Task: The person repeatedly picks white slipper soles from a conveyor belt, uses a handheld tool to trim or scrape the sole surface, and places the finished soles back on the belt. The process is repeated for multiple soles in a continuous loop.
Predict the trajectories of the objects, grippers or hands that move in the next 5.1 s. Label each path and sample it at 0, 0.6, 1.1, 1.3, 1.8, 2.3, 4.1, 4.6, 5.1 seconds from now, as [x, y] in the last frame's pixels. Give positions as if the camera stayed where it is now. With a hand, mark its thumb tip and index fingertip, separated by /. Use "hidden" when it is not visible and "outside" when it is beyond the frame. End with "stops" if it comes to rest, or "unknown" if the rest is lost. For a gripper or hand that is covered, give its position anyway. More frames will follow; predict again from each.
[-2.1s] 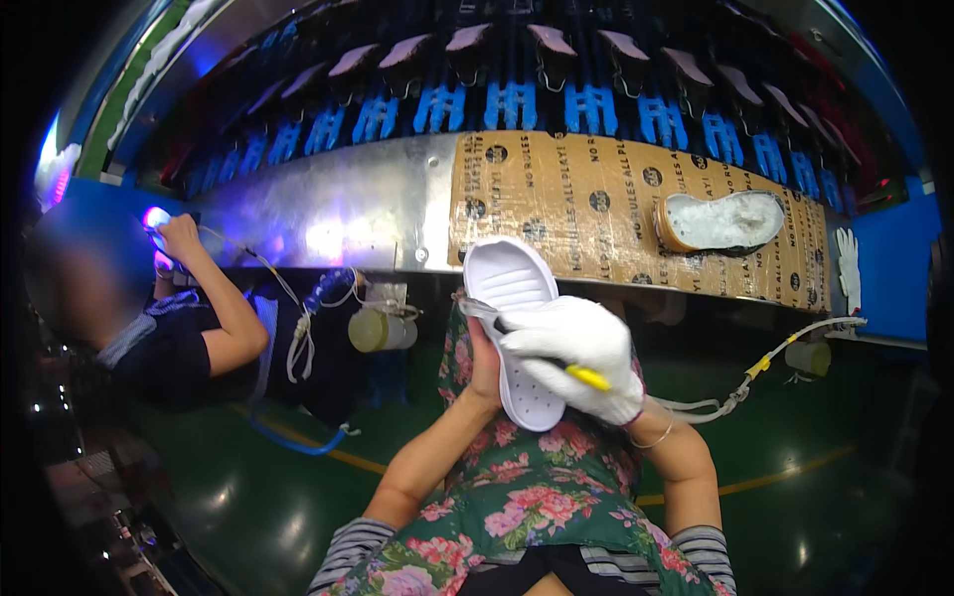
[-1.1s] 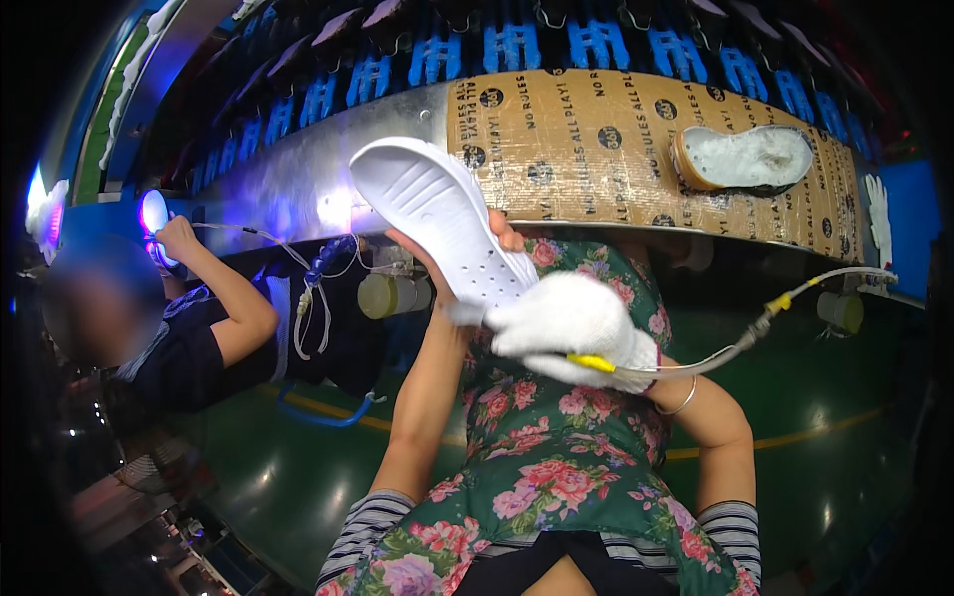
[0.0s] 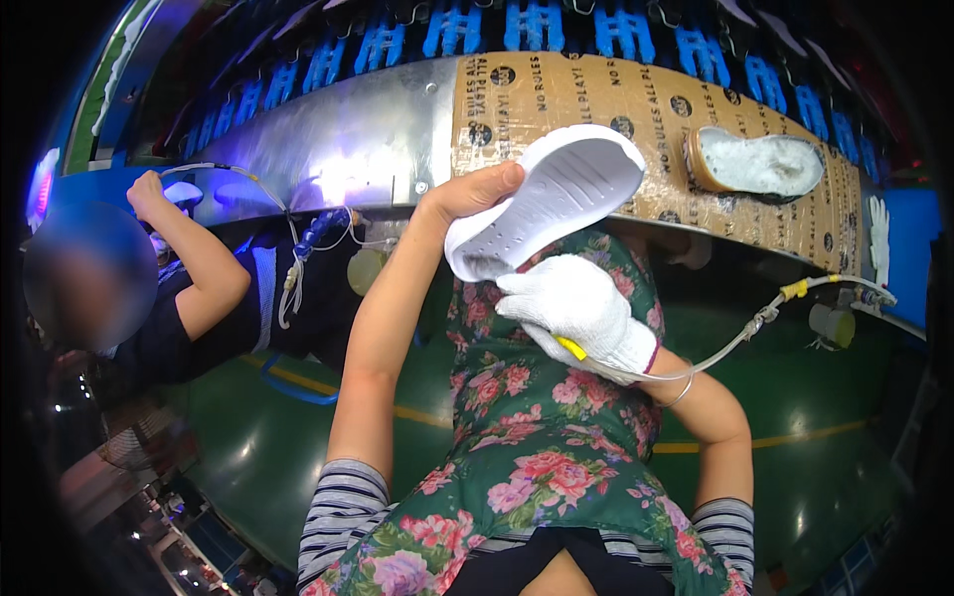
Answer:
glue brush with yellow band and hose: [537, 313] [583, 231] [563, 238] [540, 258] [528, 278] [529, 304] [541, 319] [634, 195] [711, 250]
white slipper sole: [540, 201] [473, 231] [522, 235] [526, 236] [485, 209] [462, 184] [546, 163] [548, 191] hidden
left hand: [472, 151]/[556, 172] [391, 225]/[469, 192] [471, 243]/[534, 214] [480, 258]/[538, 225] [429, 242]/[502, 192] [415, 205]/[510, 172] [435, 169]/[553, 156] [473, 182]/[563, 186] unknown
right hand: [524, 315]/[502, 307] [576, 232]/[570, 208] [544, 246]/[532, 221] [524, 262]/[498, 234] [515, 296]/[497, 273] [513, 303]/[488, 288] [523, 327]/[512, 316] [609, 198]/[604, 181] [699, 258]/[703, 240]

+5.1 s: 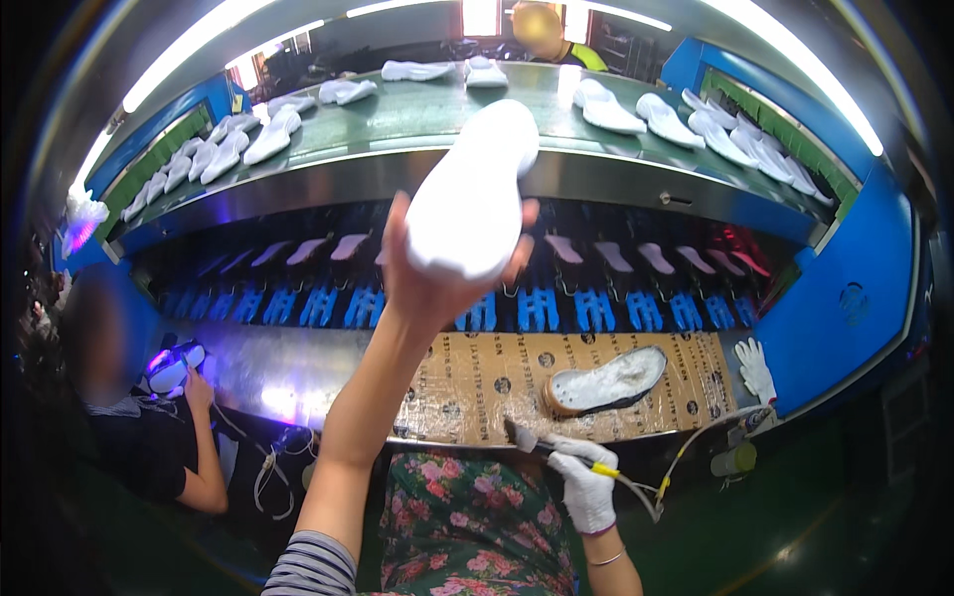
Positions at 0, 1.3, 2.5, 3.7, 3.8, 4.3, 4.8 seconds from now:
glue brush with yellow band and hose: [559, 450] [519, 439] [450, 472] [434, 491] [426, 512] [441, 514] [429, 524]
white slipper sole: [473, 194] [511, 90] hidden hidden hidden hidden hidden
white slipper sole: [273, 137] [266, 139] [427, 484] [381, 453] [376, 444] [378, 426] [429, 434]
left hand: [383, 197]/[500, 175] [264, 169]/[248, 172] [381, 467]/[447, 454] [335, 447]/[419, 454] [332, 441]/[417, 454] [327, 412]/[412, 416] [384, 413]/[446, 425]
right hand: [551, 457]/[552, 445] [521, 440]/[520, 427] [446, 479]/[434, 464] [417, 505]/[408, 494] [415, 513]/[404, 504] [419, 515]/[407, 502] [419, 524]/[411, 514]

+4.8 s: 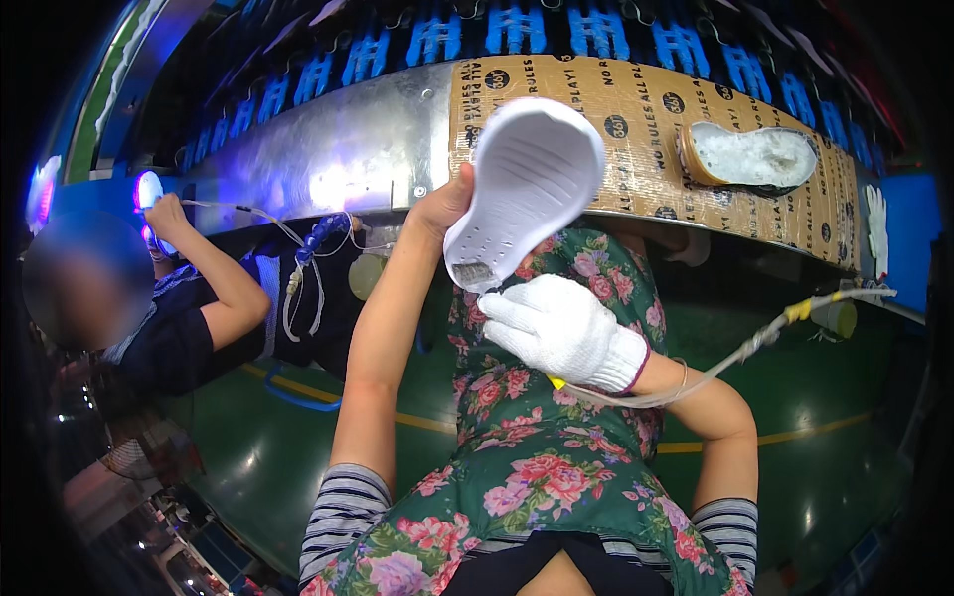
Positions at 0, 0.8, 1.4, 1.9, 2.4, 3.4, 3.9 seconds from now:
glue brush with yellow band and hose: [520, 334] [581, 218] [563, 246] [527, 285] [541, 267] [546, 299] [535, 347]
white slipper sole: [522, 194] [449, 224] [536, 246] [512, 231] [471, 205] [522, 163] [560, 172]
left hand: [450, 167]/[544, 180] [385, 223]/[455, 185] [487, 254]/[545, 222] [465, 245]/[534, 215] [428, 215]/[508, 179] [405, 178]/[544, 168] [439, 168]/[564, 155]
right hand: [507, 334]/[495, 320] [586, 213]/[578, 195] [546, 247]/[524, 219] [513, 283]/[502, 259] [523, 292]/[508, 275] [533, 317]/[512, 304] [527, 350]/[501, 340]

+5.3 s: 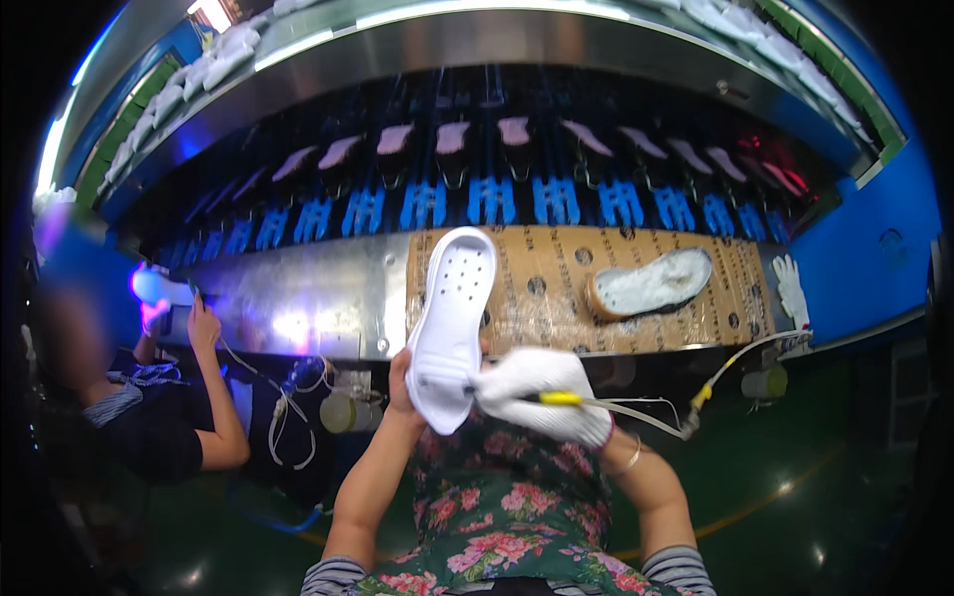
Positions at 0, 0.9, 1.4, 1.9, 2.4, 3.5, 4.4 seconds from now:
glue brush with yellow band and hose: [510, 393] [575, 359] [560, 356] [573, 331] [505, 396] [474, 409] [479, 418]
white slipper sole: [450, 331] outside outside outside hidden hidden hidden
white slipper sole: hidden [222, 42] [201, 54] [191, 199] [491, 457] [464, 404] [413, 367]
left hand: [396, 349]/[460, 321] outside [303, 17]/outside [205, 265]/[184, 264] [453, 392]/[483, 389] [415, 393]/[465, 365] [355, 367]/[454, 364]
right hand: [500, 395]/[494, 384] [564, 362]/[561, 348] [557, 357]/[557, 345] [570, 337]/[572, 320] [496, 407]/[488, 389] [459, 415]/[448, 398] [467, 437]/[454, 424]

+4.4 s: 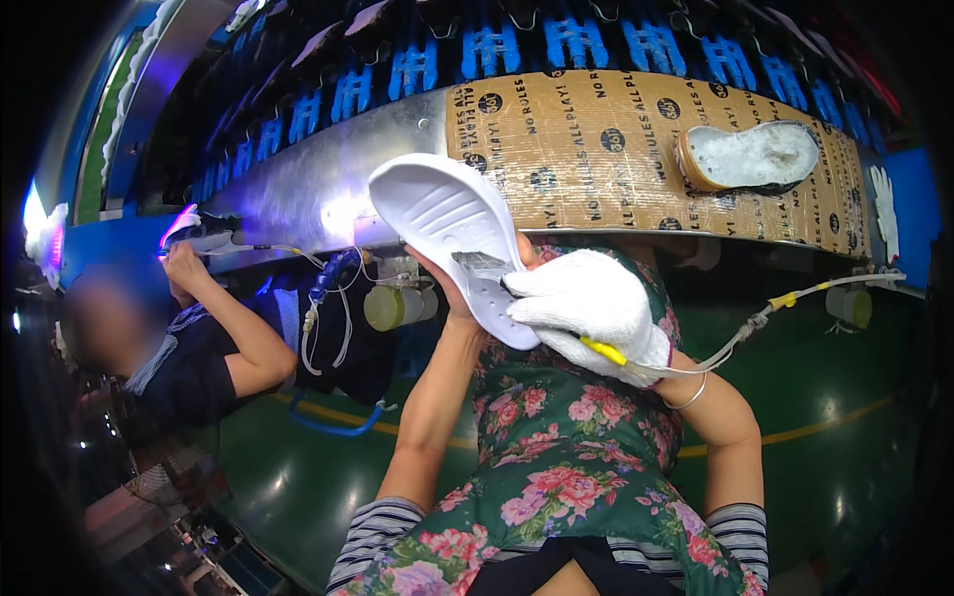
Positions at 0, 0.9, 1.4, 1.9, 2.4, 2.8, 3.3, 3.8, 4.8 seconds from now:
glue brush with yellow band and hose: [546, 313] [543, 348] [545, 328] [575, 246] [556, 275] [527, 309] [537, 287] [534, 344] [537, 377]
white slipper sole: [462, 247] [486, 213] [542, 212] [444, 253] [513, 271] [509, 267] [479, 238] [448, 219] [551, 200]
left hand: [392, 254]/[514, 241] [394, 200]/[533, 197] [481, 164]/[550, 174] [377, 260]/[443, 219] [457, 283]/[525, 243] [469, 289]/[530, 250] [435, 261]/[503, 212] [408, 238]/[499, 189] [433, 212]/[536, 180]
right hand: [530, 337]/[512, 323] [524, 357]/[507, 352] [534, 336]/[519, 328] [566, 248]/[559, 225] [540, 288]/[525, 265] [520, 313]/[490, 289] [521, 309]/[500, 289] [519, 351]/[497, 340] [532, 384]/[510, 376]

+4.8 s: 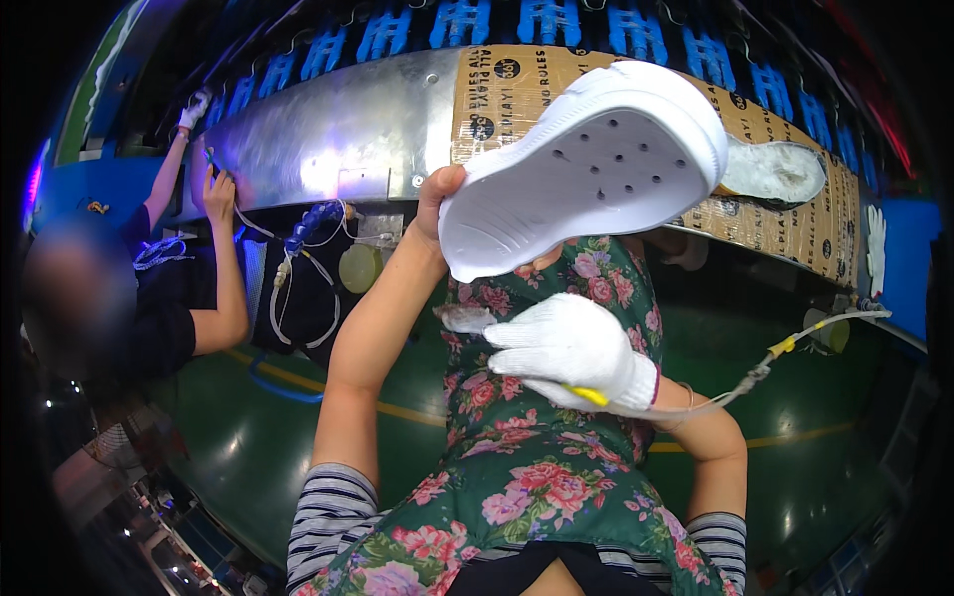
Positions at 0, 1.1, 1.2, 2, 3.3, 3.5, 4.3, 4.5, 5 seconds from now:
glue brush with yellow band and hose: [529, 358] [650, 167] [642, 176] [665, 235] [709, 216] [667, 229] [584, 252] [550, 288] [544, 296]
white slipper sole: [574, 171] [550, 186] [548, 179] hidden hidden hidden hidden hidden hidden
white slipper sole: hidden hidden hidden hidden [151, 41] [417, 200] [543, 265] [542, 258] [491, 242]
left hand: [439, 166]/[550, 151] [471, 177]/[575, 175] [469, 175]/[567, 173] unknown
right hand: [521, 364]/[502, 354] [628, 168]/[621, 138] [618, 181]/[610, 153] [654, 237]/[655, 217] [697, 216]/[699, 193] [656, 238]/[654, 214] [568, 252]/[555, 223] [539, 277]/[519, 253] [527, 306]/[508, 288]

